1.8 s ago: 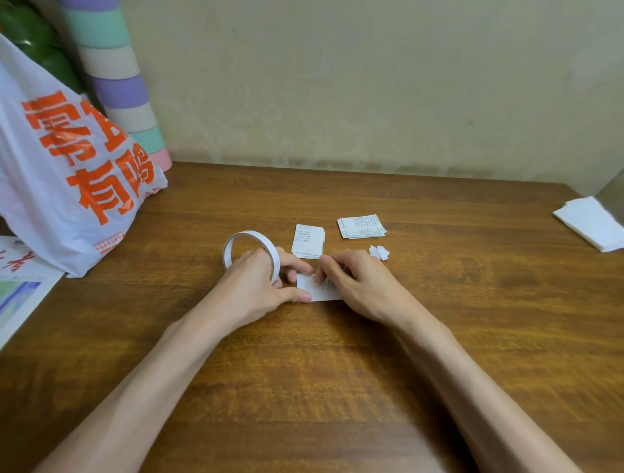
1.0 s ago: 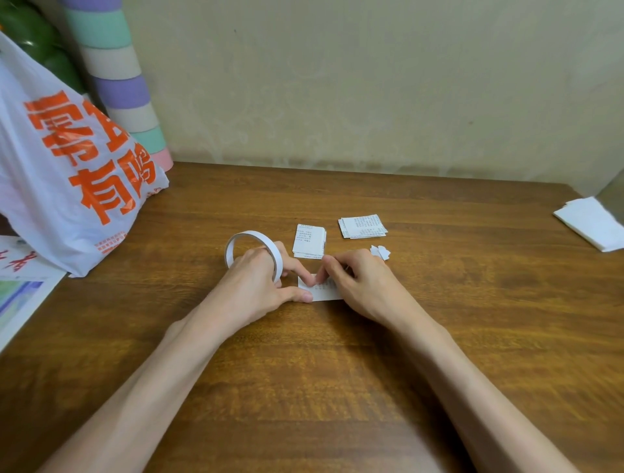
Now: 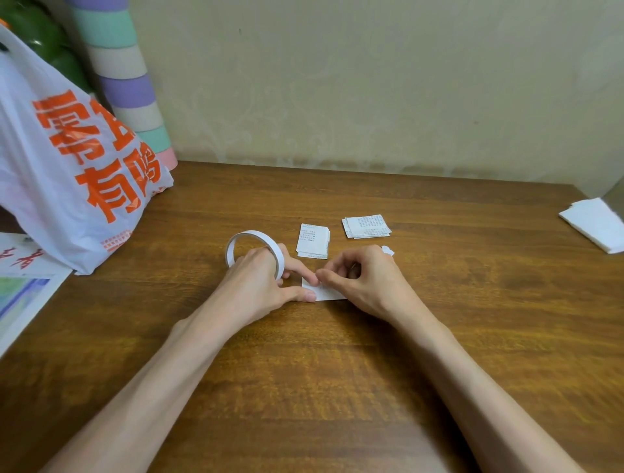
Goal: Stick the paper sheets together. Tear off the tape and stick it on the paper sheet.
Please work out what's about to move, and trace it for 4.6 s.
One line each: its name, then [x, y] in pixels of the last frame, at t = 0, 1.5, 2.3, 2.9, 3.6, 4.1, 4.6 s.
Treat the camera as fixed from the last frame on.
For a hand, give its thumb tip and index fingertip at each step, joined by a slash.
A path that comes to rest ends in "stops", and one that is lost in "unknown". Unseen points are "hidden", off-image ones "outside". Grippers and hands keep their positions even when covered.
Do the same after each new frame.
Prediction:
white tape roll: [255, 257] [251, 256] [252, 255] [250, 256] [270, 269] [312, 238] [311, 242]
small printed paper slip: [326, 287] [325, 287] [325, 287] [322, 284] [324, 270] stops
left hand: [321, 293]/[322, 280] [319, 292]/[312, 276] [319, 291]/[313, 274] [316, 289]/[304, 266] [312, 297]/[318, 312] [325, 266]/[314, 270] [325, 258]/[327, 258]
right hand: [316, 272]/[327, 280] [321, 268]/[332, 259] [319, 266]/[330, 266] [331, 279]/[330, 273] [296, 262]/[290, 260] [334, 231]/[325, 244] [337, 233]/[333, 228]

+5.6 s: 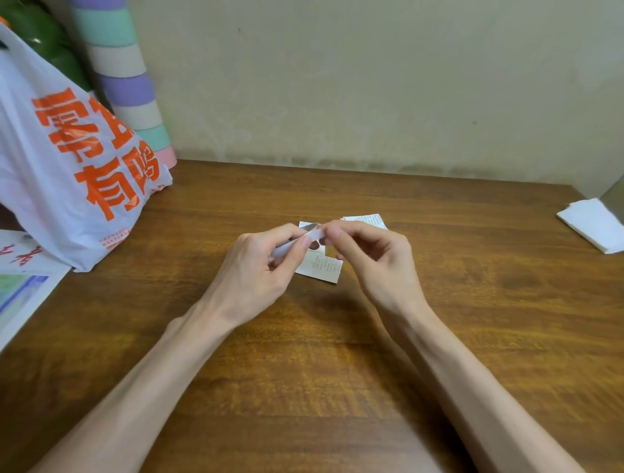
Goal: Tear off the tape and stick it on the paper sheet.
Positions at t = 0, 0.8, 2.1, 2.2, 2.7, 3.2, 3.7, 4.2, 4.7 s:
white tape roll: [296, 242] [294, 246] [304, 249] [307, 250] [304, 243] [310, 259] [266, 228] [259, 228] [258, 227]
small piece of double-sided tape: hidden hidden [331, 216] [334, 214] [339, 208] [331, 211] [324, 221] [313, 228] [312, 226]
left hand: [308, 238]/[316, 247] [306, 246]/[314, 259] [301, 225]/[315, 250] [303, 225]/[319, 250] [311, 237]/[323, 263] [330, 257]/[327, 286] [315, 230]/[318, 222] [309, 228]/[308, 231] [307, 223]/[306, 227]
right hand: [334, 234]/[323, 235] [319, 251]/[331, 224] [337, 225]/[331, 220] [339, 229]/[333, 220] [331, 238]/[339, 208] [327, 242]/[330, 213] [335, 235]/[326, 224] [325, 246]/[315, 229] [331, 240]/[334, 213]

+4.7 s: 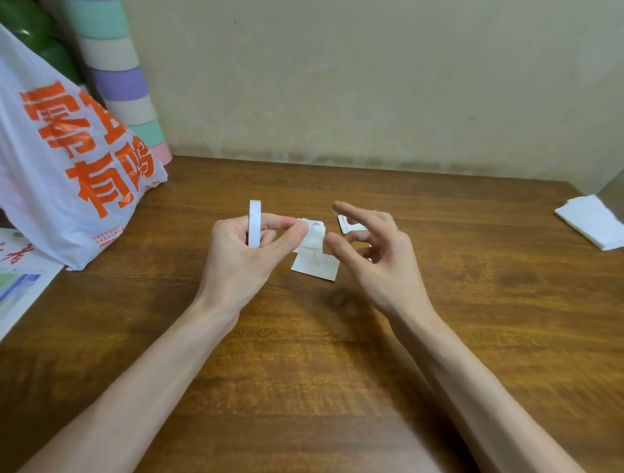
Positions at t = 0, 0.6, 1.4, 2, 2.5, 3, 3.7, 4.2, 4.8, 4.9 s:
white tape roll: [254, 224] [259, 225] [254, 224] [263, 229] [271, 235] [253, 240] [261, 252] [271, 235] [276, 240] [275, 239]
small piece of double-sided tape: [309, 223] [311, 219] [326, 225] [321, 232] [322, 234] hidden hidden hidden hidden hidden
left hand: [304, 220]/[304, 224] [302, 222]/[305, 223] [312, 226]/[306, 221] [316, 234]/[315, 236] [318, 235]/[316, 238] [293, 250]/[299, 243] [311, 273]/[305, 259] [315, 245]/[318, 234] [320, 250]/[321, 240] [320, 251]/[321, 244]
right hand: [328, 237]/[331, 210] [356, 215]/[333, 220] [339, 228]/[350, 206] [332, 233]/[340, 210] [330, 241]/[349, 192] [390, 246]/[380, 208] [352, 258]/[342, 242] [340, 261]/[329, 233] stops

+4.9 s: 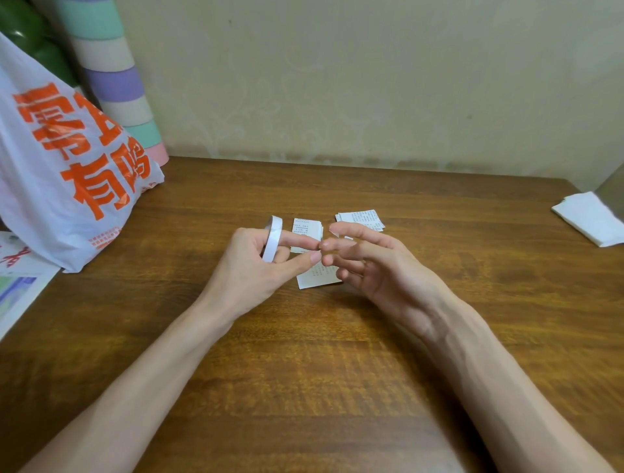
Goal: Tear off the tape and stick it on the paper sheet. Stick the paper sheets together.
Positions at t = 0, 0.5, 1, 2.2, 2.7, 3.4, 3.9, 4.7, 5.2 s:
white tape roll: [272, 239] [269, 239] [271, 240] [270, 241] [275, 245] [271, 245] [260, 254] [270, 255] [273, 258]
left hand: [317, 251]/[318, 244] [312, 248]/[310, 254] [316, 247]/[314, 250] [316, 248]/[314, 254] [318, 250]/[319, 259] [311, 250]/[317, 252] [311, 271]/[303, 260] [311, 276]/[316, 269] [312, 274]/[320, 270]
right hand: [337, 257]/[327, 233] [335, 254]/[327, 233] [334, 255]/[326, 234] [335, 250]/[331, 243] [342, 252]/[338, 227] [338, 252]/[338, 236] [342, 257]/[335, 246] [339, 259]/[325, 249] [339, 259]/[325, 247]

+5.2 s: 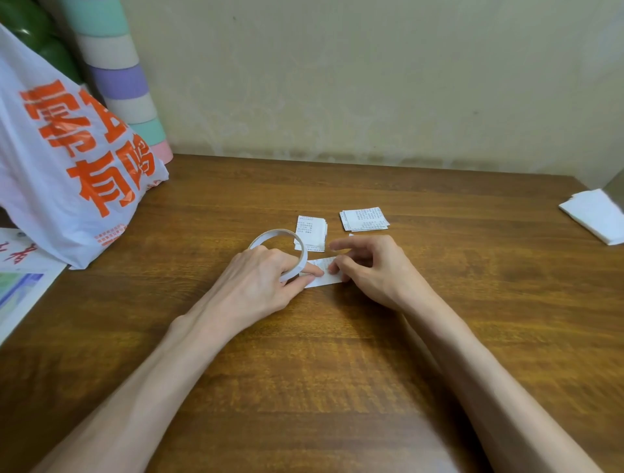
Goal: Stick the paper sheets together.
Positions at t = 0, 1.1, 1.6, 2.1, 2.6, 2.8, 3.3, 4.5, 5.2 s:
white tape roll: [278, 256] [278, 253] [271, 246] [256, 236] [258, 243] [261, 231] [268, 240] [286, 261] [270, 241]
left hand: [317, 272]/[324, 267] [318, 273]/[327, 268] [314, 272]/[314, 267] [313, 257]/[302, 245] [317, 270]/[304, 251] [310, 239]/[307, 231] [316, 232]/[317, 231] [327, 261]/[322, 272] [315, 261]/[316, 261]
right hand: [344, 256]/[330, 245] [330, 262]/[327, 245] [339, 258]/[331, 240] [337, 261]/[329, 237] [340, 257]/[326, 238] [335, 259]/[314, 235] [327, 265]/[308, 228] [344, 243]/[335, 231] [324, 258]/[324, 250]

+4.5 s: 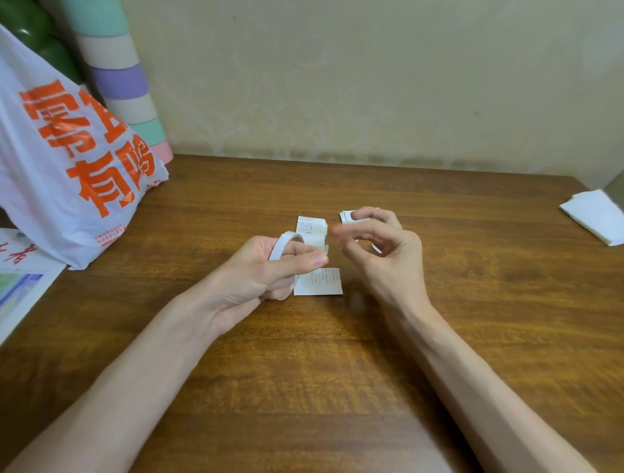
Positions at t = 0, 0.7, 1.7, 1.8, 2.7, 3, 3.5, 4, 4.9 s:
white tape roll: [286, 262] [270, 241] [272, 243] [269, 244] [261, 250] stops
small piece of double-sided tape: [326, 251] [318, 253] [314, 269] [316, 268] hidden hidden hidden hidden hidden
left hand: [327, 262]/[321, 273] [315, 262]/[316, 262] [314, 269]/[312, 268] [317, 269]/[313, 266] [314, 279]/[302, 264] stops
right hand: [344, 243]/[335, 232] [324, 259]/[324, 251] [320, 264]/[321, 266] [320, 260]/[321, 264] [334, 245]/[329, 273] [334, 247]/[331, 277] [331, 253]/[327, 275] [326, 280]/[326, 274] [353, 264]/[330, 264]

